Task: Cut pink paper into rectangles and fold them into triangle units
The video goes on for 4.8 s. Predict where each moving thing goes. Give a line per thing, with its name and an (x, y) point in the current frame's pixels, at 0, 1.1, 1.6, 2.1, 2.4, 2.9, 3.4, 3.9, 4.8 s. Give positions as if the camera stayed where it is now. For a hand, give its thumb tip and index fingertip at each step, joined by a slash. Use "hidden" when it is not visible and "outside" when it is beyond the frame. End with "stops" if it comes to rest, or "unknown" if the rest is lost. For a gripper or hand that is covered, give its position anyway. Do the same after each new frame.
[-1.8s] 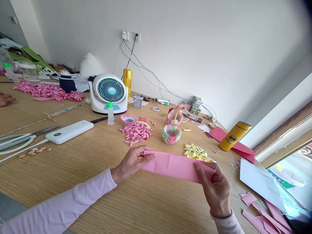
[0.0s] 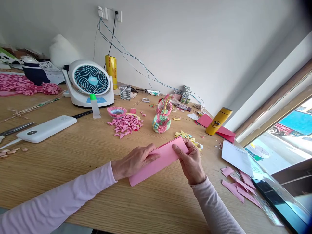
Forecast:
folded pink paper sheet: (159, 160) (159, 166) (162, 163) (165, 160) (164, 159) (161, 153) (154, 162) (158, 153) (164, 162)
left hand: (160, 155)/(154, 157) (158, 155)/(154, 160) (160, 148)/(158, 156) (163, 147)/(162, 154) (162, 145)/(161, 152) (158, 138)/(156, 146) (161, 147)/(159, 155) (160, 144)/(154, 149) (168, 149)/(158, 157)
right hand: (175, 146)/(178, 144) (173, 142)/(173, 146) (178, 142)/(171, 143) (173, 145)/(168, 149) (171, 146)/(167, 150) (164, 147)/(161, 150) (166, 156)/(162, 151) (164, 150)/(163, 157) (178, 135)/(176, 142)

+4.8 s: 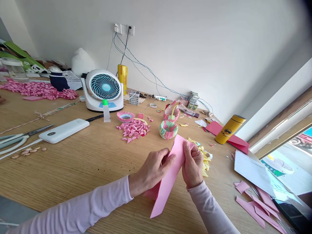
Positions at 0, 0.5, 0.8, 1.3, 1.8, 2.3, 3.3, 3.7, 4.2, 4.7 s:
folded pink paper sheet: (172, 171) (174, 164) (174, 163) (173, 161) (173, 163) (164, 157) (164, 157) (160, 169) (156, 176) (158, 176)
left hand: (176, 157)/(166, 165) (176, 162)/(165, 168) (174, 167)/(165, 171) (176, 165)/(170, 170) (174, 152)/(167, 160) (161, 146)/(158, 154) (162, 150)/(155, 148) (169, 161)/(166, 162) (170, 161)/(167, 165) (168, 163)/(166, 167)
right hand: (187, 143)/(184, 150) (191, 139)/(189, 146) (192, 138)/(189, 147) (183, 143)/(177, 147) (185, 144)/(178, 146) (167, 155)/(162, 161) (180, 160)/(179, 161) (177, 166)/(176, 165) (180, 163)/(178, 165) (182, 163)/(181, 170)

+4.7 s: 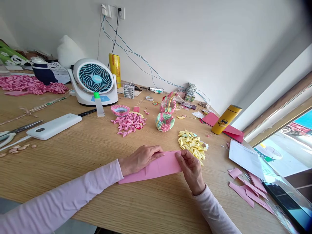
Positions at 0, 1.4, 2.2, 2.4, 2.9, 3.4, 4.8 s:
folded pink paper sheet: (154, 168) (158, 165) (165, 164) (164, 163) (158, 171) (160, 171) (158, 176)
left hand: (164, 155)/(162, 158) (154, 160)/(148, 156) (148, 153)/(137, 155) (147, 151)/(138, 155) (141, 156)/(141, 158) (169, 195)/(169, 172) (160, 178)/(168, 177)
right hand: (177, 154)/(177, 160) (185, 160)/(182, 160) (198, 165)/(196, 165) (197, 164)/(195, 164) (180, 166)/(180, 171) (181, 169)/(181, 172) (180, 169)/(181, 173)

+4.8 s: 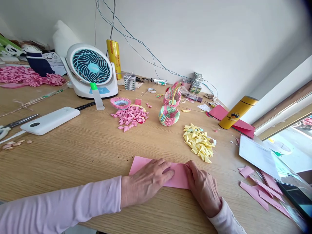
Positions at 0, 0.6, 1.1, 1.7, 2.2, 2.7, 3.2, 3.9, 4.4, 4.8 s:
left hand: (164, 177)/(173, 176) (170, 183)/(174, 175) (171, 183)/(178, 174) (171, 183)/(177, 174) (172, 192)/(175, 170) (170, 198)/(174, 169) (151, 185)/(160, 166) (153, 181)/(161, 166) (156, 182)/(159, 165) (158, 175)/(150, 166)
right hand: (185, 167)/(186, 171) (186, 181)/(187, 168) unknown

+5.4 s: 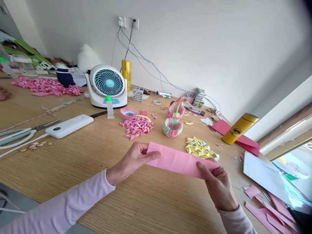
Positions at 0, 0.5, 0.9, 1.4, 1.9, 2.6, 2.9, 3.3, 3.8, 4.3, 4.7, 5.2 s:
folded pink paper sheet: (179, 162) (179, 163) (179, 163) (179, 173) (176, 183) (177, 179) (176, 178) (177, 182) (165, 179) (162, 178) (161, 176) (163, 176)
left hand: (161, 154)/(154, 160) (159, 155)/(157, 159) (159, 157)/(159, 158) (164, 165)/(162, 161) (185, 167)/(175, 174) (178, 160)/(171, 169) (176, 159)/(172, 167) (178, 162)/(173, 171) (173, 160)/(165, 168) (175, 175)/(176, 170) (180, 204)/(182, 176) (147, 173)/(148, 155)
right hand: (199, 164)/(198, 162) (199, 166)/(200, 163) (200, 163)/(199, 161) (201, 163)/(198, 163) (200, 160)/(198, 165) (202, 167)/(197, 171) (195, 163)/(196, 176) (207, 155)/(202, 169) (188, 153)/(186, 155) (182, 171)/(186, 179) (184, 174)/(186, 181) (185, 173)/(186, 180)

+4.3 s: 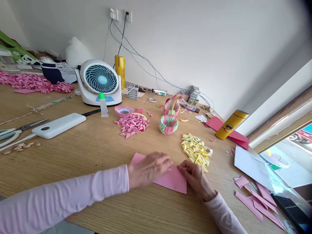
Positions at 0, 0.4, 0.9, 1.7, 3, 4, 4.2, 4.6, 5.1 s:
folded pink paper sheet: (158, 174) (158, 173) (159, 172) (163, 157) (165, 166) (167, 153) (167, 155) (169, 154) (169, 166)
left hand: (171, 170)/(172, 165) (176, 197)/(178, 171) (144, 170)/(144, 153) (164, 145)/(155, 153) (165, 145)/(156, 147) (165, 143)/(159, 150) (165, 144)/(157, 152) (164, 148)/(159, 156) (162, 149)/(164, 151)
right hand: (178, 166)/(182, 174) (179, 169)/(181, 176) (180, 168)/(182, 175) (174, 150)/(173, 156) (166, 151)/(176, 158) (173, 152)/(171, 157) (174, 152)/(171, 156) (175, 152)/(171, 151) (175, 154)/(174, 156)

